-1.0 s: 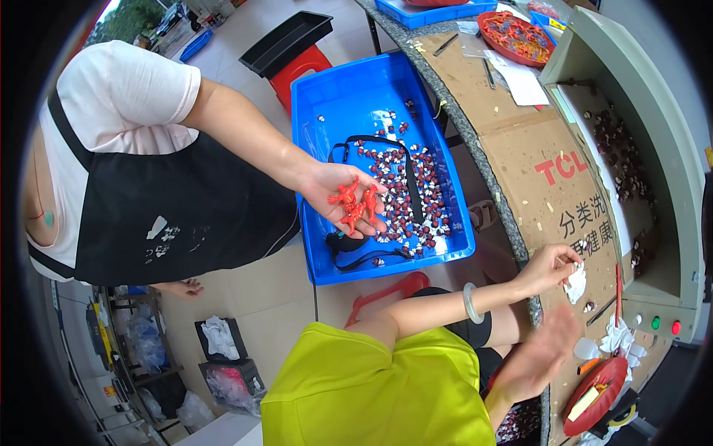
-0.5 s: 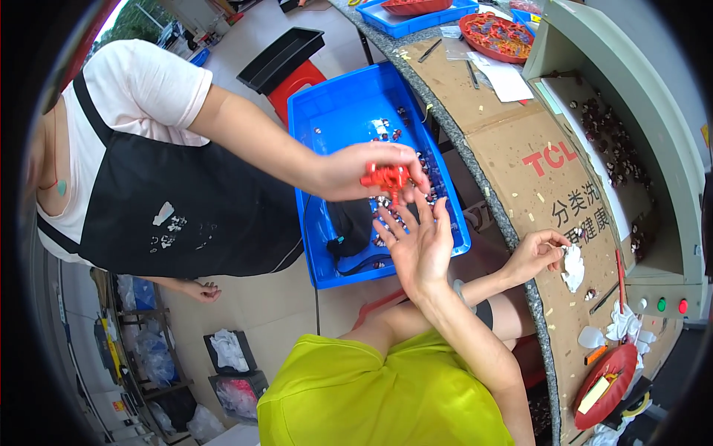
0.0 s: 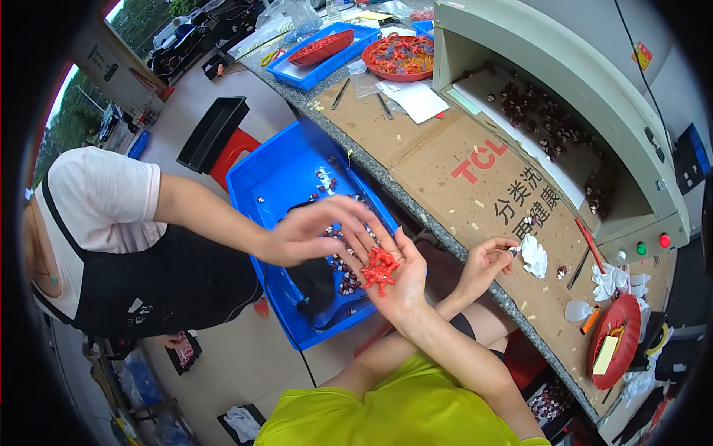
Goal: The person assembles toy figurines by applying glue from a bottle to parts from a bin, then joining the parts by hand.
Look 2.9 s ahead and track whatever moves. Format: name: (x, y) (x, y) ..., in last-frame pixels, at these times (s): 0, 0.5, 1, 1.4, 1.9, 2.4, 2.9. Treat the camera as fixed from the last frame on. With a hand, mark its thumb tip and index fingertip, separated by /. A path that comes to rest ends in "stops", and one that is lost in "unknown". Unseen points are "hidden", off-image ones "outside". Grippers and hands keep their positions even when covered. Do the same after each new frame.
bunch of small red plastic parts: (380, 269) (409, 222) (389, 112) (376, 110) (362, 108) (368, 108) (368, 108)
small dark red and white figurine: (514, 250) (512, 242) hidden hidden hidden (513, 245) (546, 295)
left hand: (511, 255)/(517, 247) (507, 247)/(512, 233) (513, 269)/(513, 251) (498, 266)/(500, 249) (512, 265)/(514, 251) (512, 252)/(514, 234) (496, 292)/(497, 282)
right hand: (400, 231)/(372, 218) (398, 167)/(407, 198) (371, 113)/(379, 123) (351, 111)/(357, 106) (356, 104)/(362, 85) (518, 280)/(533, 260) (536, 298)/(540, 288)

